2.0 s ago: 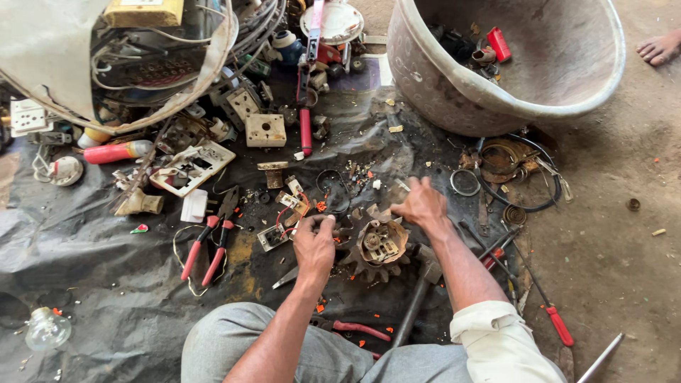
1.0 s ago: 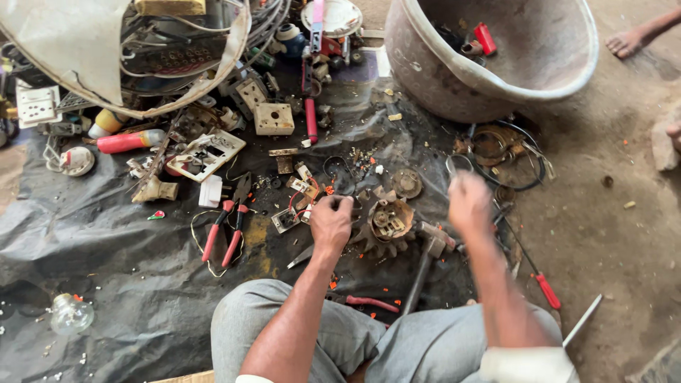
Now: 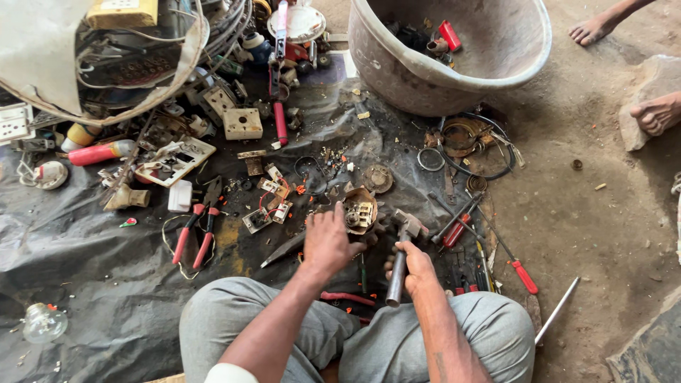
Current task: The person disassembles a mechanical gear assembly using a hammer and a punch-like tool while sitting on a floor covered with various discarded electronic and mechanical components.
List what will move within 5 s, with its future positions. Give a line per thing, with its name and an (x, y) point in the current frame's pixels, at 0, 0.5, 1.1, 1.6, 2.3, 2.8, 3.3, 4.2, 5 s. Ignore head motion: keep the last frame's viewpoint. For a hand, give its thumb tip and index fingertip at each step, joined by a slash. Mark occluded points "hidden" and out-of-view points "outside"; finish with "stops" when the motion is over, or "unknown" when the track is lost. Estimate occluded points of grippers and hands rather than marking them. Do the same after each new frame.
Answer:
hammer with metal handle: (402, 255) (397, 251) (415, 234) (397, 236) (404, 235) (406, 233) (393, 236) (485, 211) (578, 277)
left hand: (362, 247)/(337, 202) (364, 238)/(355, 184) (367, 232)/(351, 179) (367, 233)/(345, 183) (369, 221)/(350, 183) (365, 227)/(344, 189) (362, 229)/(346, 185) stops
right hand: (397, 238)/(394, 244) (393, 236)/(389, 240) (405, 238)/(406, 236) (390, 252)/(398, 232) (396, 245)/(401, 224) (398, 242)/(400, 224) (386, 242)/(394, 222) (457, 237)/(450, 247) (527, 245)/(500, 236)

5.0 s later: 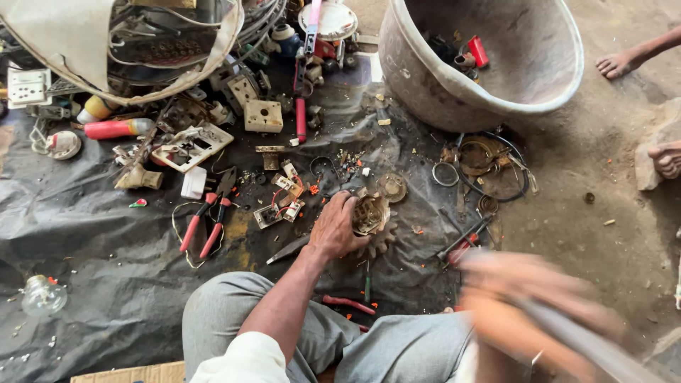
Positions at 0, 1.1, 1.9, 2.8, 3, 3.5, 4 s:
hammer with metal handle: (580, 340) (626, 300) (577, 301) (436, 229) (550, 225) (451, 217) (515, 270)
left hand: (366, 239)/(354, 197) (366, 236)/(356, 195) (361, 236)/(350, 194) (361, 240)/(350, 195) (360, 234)/(347, 192) (360, 234)/(346, 191) (375, 234)/(369, 197)
right hand: (530, 294)/(501, 277) (585, 290)/(551, 282) (489, 253)/(466, 242) (422, 249)/(421, 262) (504, 259)/(485, 252) (443, 249)/(437, 256) (505, 289)/(470, 270)

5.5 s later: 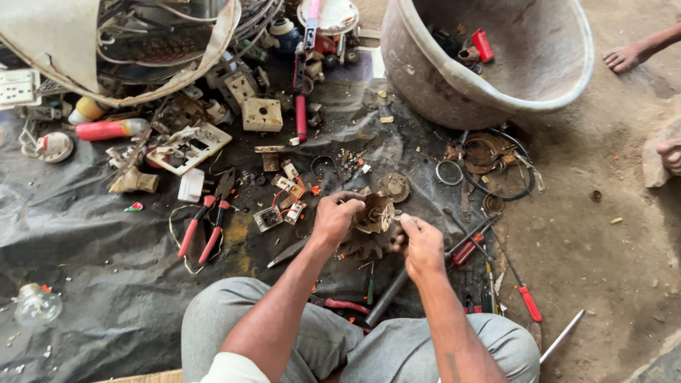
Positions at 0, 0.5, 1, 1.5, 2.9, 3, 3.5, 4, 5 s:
hammer with metal handle: (398, 285) (398, 285) (398, 285) (403, 278) (428, 244) (405, 235) (402, 245) (592, 344) (428, 252)
small rectangular ribbed metal component: (388, 217) (396, 216) (405, 215) (413, 214) stops
left hand: (362, 204)/(365, 200) (388, 221)/(380, 221) (363, 238)/(347, 187) (368, 240)/(353, 198) (374, 235)/(358, 194) (379, 233)/(365, 190) (371, 233)/(359, 194) (371, 240)/(355, 198) (366, 235)/(352, 189)
right hand: (404, 216)/(399, 220) (405, 242)/(387, 234) (420, 195)/(426, 196) (399, 255)/(418, 251) (403, 242)/(410, 243) (391, 253)/(405, 260) (398, 247)/(411, 251) (510, 309)/(504, 279) (428, 267)/(418, 274)

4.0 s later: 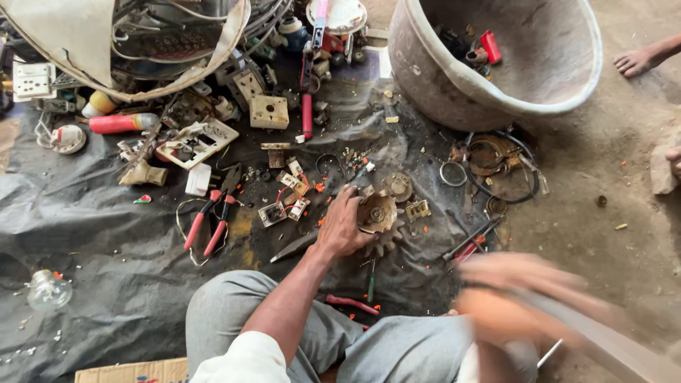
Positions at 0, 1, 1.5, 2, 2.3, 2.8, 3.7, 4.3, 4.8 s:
hammer with metal handle: (591, 335) (431, 247) (426, 263) (424, 263) (425, 261) (423, 261) (504, 233) (406, 279) (391, 284)
pointed steel punch: (296, 246) (296, 246) (325, 217) (363, 181) (377, 188) (385, 190) (388, 198) (266, 236) (292, 252)
left hand: (374, 236)/(360, 195) (370, 231)/(357, 185) (306, 227)/(303, 230) (387, 177)/(376, 186) (395, 184)/(380, 195) (401, 189)/(384, 197) (405, 201)/(393, 204) (297, 207)/(290, 186) (368, 216)/(370, 214)
right hand: (511, 304)/(506, 275) (430, 264)/(420, 271) (424, 256)/(412, 265) (420, 255)/(407, 265) (419, 257)/(406, 267) (417, 257)/(405, 267) (476, 268)/(473, 257) (387, 274)/(388, 280) (394, 261)/(398, 263)

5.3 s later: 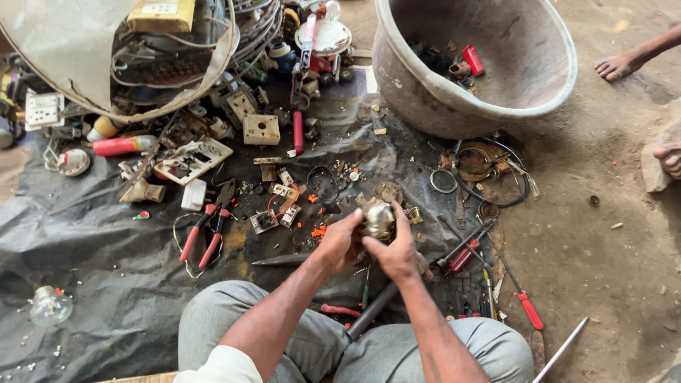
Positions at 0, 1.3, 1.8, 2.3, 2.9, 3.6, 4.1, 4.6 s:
round rusty metal bowl housing: (378, 222) (405, 233) (387, 232) (379, 233) (404, 218) (504, 184) stops
left hand: (357, 210)/(374, 213) (378, 238)/(382, 231) (384, 248)/(383, 241) (378, 235)/(383, 243) (355, 215)/(358, 212) (359, 232)/(371, 218) (360, 232)/(365, 224) (351, 227)/(351, 225)
right hand: (367, 241)/(395, 206) (440, 228)/(398, 213) (393, 248)/(384, 219) (369, 254)/(387, 214) (392, 230)/(405, 208) (363, 242)/(369, 222) (364, 242)/(367, 219) (365, 230)/(363, 221)

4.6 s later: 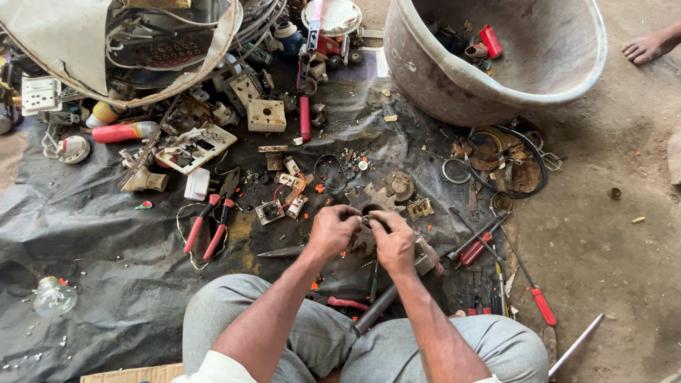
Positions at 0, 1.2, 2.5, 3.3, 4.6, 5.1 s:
hammer with metal handle: (389, 295) (422, 274) (374, 244) (407, 279) (381, 282) (381, 282)
small round metal shaft piece: (365, 219) (355, 212) hidden (358, 207) (369, 227) (376, 225)
left hand: (359, 218)/(358, 216) (303, 177)/(300, 170) (322, 183)/(318, 179) (353, 201)/(357, 198) (366, 220)/(367, 221) (371, 221)/(374, 221)
right hand: (373, 221)/(371, 211) (417, 257)/(413, 263) (375, 251)/(390, 228) (394, 266)/(403, 267) (374, 240)/(376, 232) (383, 234)/(385, 226)

